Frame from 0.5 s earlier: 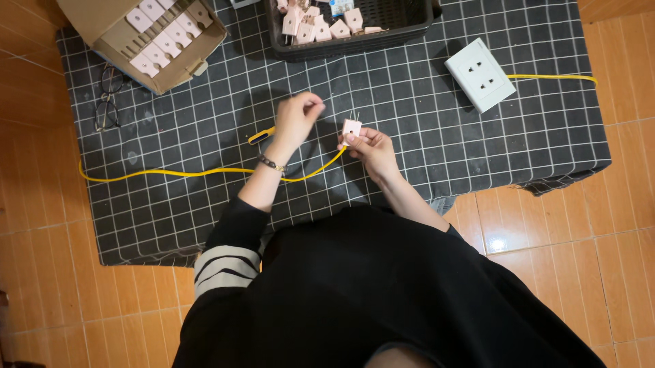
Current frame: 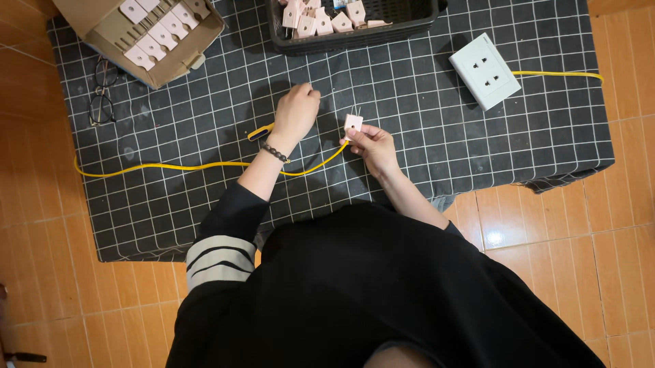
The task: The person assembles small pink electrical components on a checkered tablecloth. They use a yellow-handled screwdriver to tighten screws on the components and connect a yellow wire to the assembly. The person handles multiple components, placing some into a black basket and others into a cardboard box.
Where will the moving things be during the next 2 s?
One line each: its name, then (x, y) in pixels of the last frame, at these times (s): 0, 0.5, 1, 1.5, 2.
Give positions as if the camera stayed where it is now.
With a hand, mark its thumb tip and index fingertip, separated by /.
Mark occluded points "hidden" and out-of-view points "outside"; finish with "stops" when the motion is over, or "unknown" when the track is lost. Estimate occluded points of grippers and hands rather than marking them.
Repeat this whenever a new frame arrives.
pink electrical plug: (353, 124) (352, 124) (328, 199) (334, 173) (338, 121)
yellow wire: (213, 165) (212, 165) (200, 188) (200, 191) (206, 173)
left hand: (327, 93)/(320, 91) (331, 107)/(340, 98) (361, 133)/(366, 123) (360, 136)/(352, 133) (320, 116)/(316, 115)
right hand: (341, 123)/(343, 122) (340, 125)/(343, 122) (324, 212)/(324, 196) (326, 184)/(331, 175) (327, 123)/(330, 124)

